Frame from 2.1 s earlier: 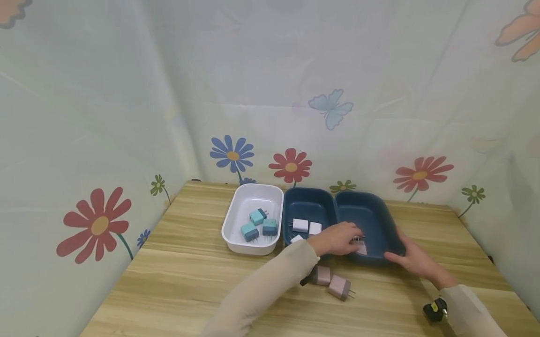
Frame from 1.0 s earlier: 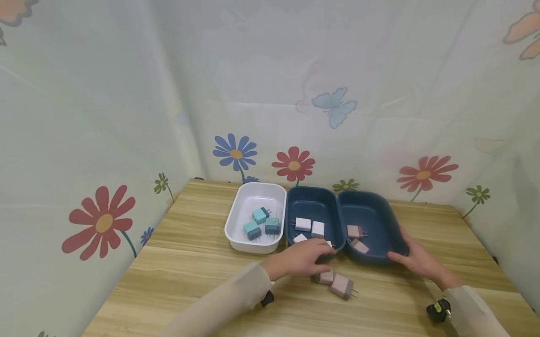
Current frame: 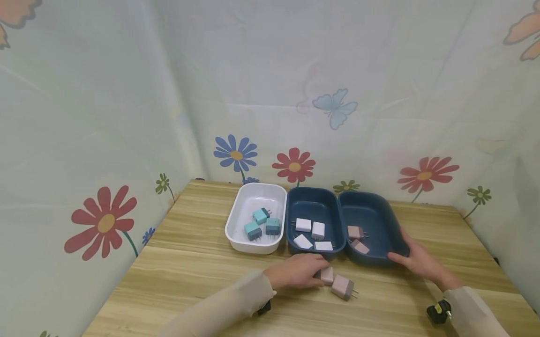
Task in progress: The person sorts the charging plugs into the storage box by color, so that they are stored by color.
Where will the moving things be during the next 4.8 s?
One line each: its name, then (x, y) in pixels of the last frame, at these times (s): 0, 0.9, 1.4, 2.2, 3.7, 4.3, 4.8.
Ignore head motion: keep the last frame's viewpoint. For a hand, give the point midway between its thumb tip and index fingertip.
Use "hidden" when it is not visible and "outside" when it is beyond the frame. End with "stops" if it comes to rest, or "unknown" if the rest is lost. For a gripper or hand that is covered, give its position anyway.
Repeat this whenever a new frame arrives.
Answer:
pink charging plug: (325, 275) (323, 274) (328, 274) (351, 251) (357, 226) stops
left hand: (321, 273) (319, 274) (325, 272) (347, 250) (352, 226) (350, 224) (342, 218)

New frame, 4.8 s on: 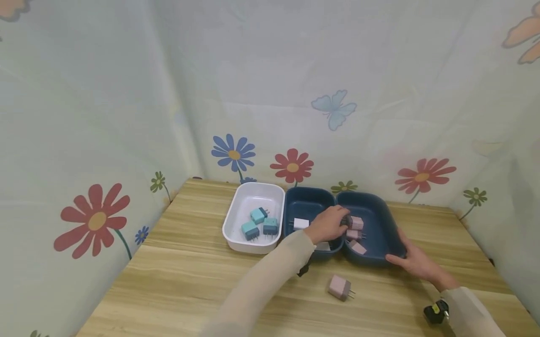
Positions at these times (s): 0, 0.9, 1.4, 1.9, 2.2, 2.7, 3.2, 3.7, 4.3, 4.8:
pink charging plug: (340, 287) (340, 287) (340, 287) (340, 287) (340, 289) (339, 288) (340, 290) (346, 283) (357, 258) (359, 244)
left hand: (341, 218) (327, 238) (329, 257) (335, 278) (335, 286) (334, 284) (334, 287) (340, 280) (351, 257) (354, 242)

